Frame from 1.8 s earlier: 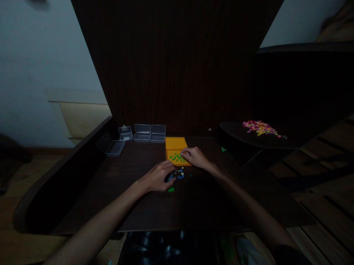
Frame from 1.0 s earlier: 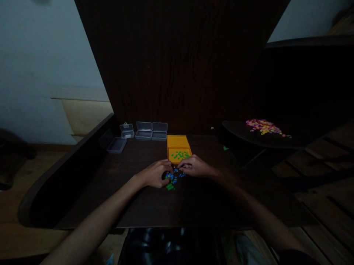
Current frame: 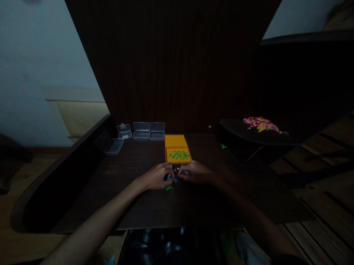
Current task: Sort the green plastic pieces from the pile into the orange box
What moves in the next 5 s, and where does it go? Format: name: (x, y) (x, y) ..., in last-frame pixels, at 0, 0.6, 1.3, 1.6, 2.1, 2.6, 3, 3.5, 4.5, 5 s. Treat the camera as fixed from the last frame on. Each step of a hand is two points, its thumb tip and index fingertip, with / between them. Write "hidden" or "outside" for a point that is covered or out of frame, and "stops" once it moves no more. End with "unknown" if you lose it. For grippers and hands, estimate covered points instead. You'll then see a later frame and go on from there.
small green plastic piece: (178, 174) (181, 161) (176, 155) hidden hidden hidden hidden hidden hidden hidden
left hand: (172, 181)/(173, 182) (172, 181)/(173, 182) (173, 167)/(173, 170) (171, 162)/(171, 165) (170, 159)/(169, 163) (171, 160)/(170, 163) (171, 159)/(169, 162) (172, 159)/(168, 161) (171, 159)/(170, 160) (168, 158)/(169, 159)
right hand: (181, 177)/(179, 178) (183, 163)/(181, 163) (178, 155)/(176, 156) (180, 154)/(177, 154) (179, 156)/(176, 157) (179, 156)/(176, 155) (173, 161)/(172, 160) (171, 161)/(169, 160) (171, 160)/(170, 159) (181, 154)/(179, 155)

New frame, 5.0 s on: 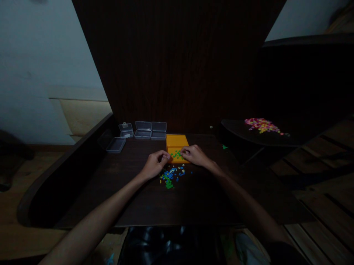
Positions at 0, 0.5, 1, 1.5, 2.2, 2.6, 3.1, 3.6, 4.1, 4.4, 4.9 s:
left hand: (169, 157)/(170, 159) (169, 159)/(170, 161) (168, 160)/(170, 162) (167, 161)/(169, 162) (166, 161)/(169, 161) (163, 161)/(165, 162) (165, 165)/(166, 168) (161, 165)/(169, 166) (164, 167)/(168, 168) (164, 167)/(169, 168) (163, 167)/(172, 166)
right hand: (182, 154)/(180, 155) (182, 158)/(179, 159) (181, 160)/(175, 160) (182, 162)/(176, 158) (185, 162)/(179, 156) (185, 169)/(178, 165) (175, 180)/(171, 172) (174, 175)/(172, 167) (171, 177)/(168, 165) (172, 177)/(170, 170) (173, 174)/(172, 165)

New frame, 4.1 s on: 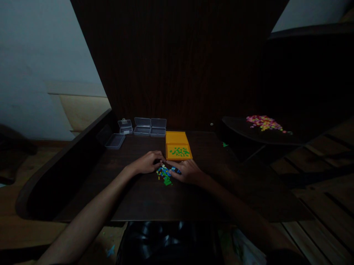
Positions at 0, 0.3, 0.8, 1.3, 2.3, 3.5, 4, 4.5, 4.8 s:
small green plastic piece: hidden hidden hidden hidden hidden (178, 170) (178, 171) (177, 155) (175, 146)
left hand: (163, 163)/(167, 164) (164, 163)/(168, 165) (162, 163)/(172, 163) (163, 165)/(167, 167) (158, 168)/(162, 168) (161, 169)/(163, 169) (163, 169)/(165, 170) (162, 165)/(164, 166) (161, 163)/(163, 164)
right hand: (170, 173)/(168, 162) (171, 174)/(170, 166) (172, 171)/(171, 161) (170, 174)/(167, 168) (179, 169)/(174, 168) (180, 171)/(178, 171) (179, 172)/(178, 171) (177, 155)/(178, 157) (174, 146)/(175, 147)

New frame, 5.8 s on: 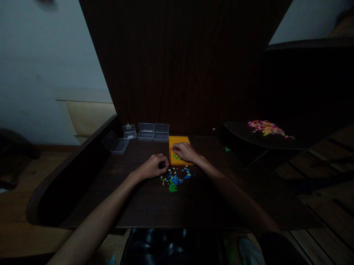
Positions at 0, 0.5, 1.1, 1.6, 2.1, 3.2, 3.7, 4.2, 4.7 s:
left hand: (165, 168)/(168, 168) (166, 168)/(168, 169) (167, 168)/(169, 170) (167, 168)/(169, 170) (167, 168)/(169, 170) (166, 159)/(169, 150) (167, 159)/(169, 150) (167, 162)/(168, 162) (166, 166)/(165, 168)
right hand: (176, 151)/(172, 151) (175, 150)/(171, 151) (175, 150)/(172, 152) (175, 151)/(171, 152) (175, 151)/(172, 152) (170, 158)/(168, 157) (171, 158)/(168, 157) (178, 152)/(176, 152) (178, 153)/(176, 154)

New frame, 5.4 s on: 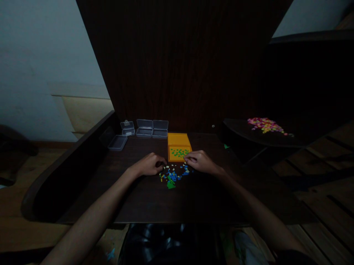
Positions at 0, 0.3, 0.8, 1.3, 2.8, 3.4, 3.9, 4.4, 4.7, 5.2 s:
left hand: (161, 167)/(168, 166) (162, 168)/(168, 167) (165, 170)/(173, 167) (166, 171)/(171, 171) (165, 173)/(167, 175) (166, 173)/(167, 173) (166, 173)/(168, 174) (168, 176)/(169, 177) stops
right hand: (186, 159)/(184, 161) (189, 167)/(186, 168) (188, 168)/(182, 167) (178, 180)/(172, 176) (176, 182)/(173, 181) (173, 182)/(172, 179) (172, 181)/(168, 176) (177, 179)/(176, 178) (177, 180)/(175, 178) (175, 177)/(174, 177)

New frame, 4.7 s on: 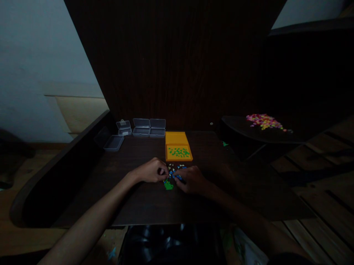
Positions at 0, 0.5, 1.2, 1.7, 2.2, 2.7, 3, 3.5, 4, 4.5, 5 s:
left hand: (166, 177)/(168, 179) (164, 176)/(167, 178) (172, 178)/(175, 179) (172, 179)/(176, 178) (176, 182)/(181, 179) (177, 183)/(179, 180) (177, 183)/(178, 180) (171, 183)/(173, 170) (166, 167)/(167, 167) (161, 179)/(167, 179) (163, 178)/(167, 178)
right hand: (175, 180)/(173, 178) (174, 177)/(173, 177) (183, 176)/(179, 175) (183, 177)/(179, 177) (186, 176)/(182, 176) (184, 183)/(182, 179) (184, 182)/(182, 180) (183, 180)/(183, 180) (184, 175)/(183, 175) (171, 193)/(168, 188) (176, 186)/(174, 186)

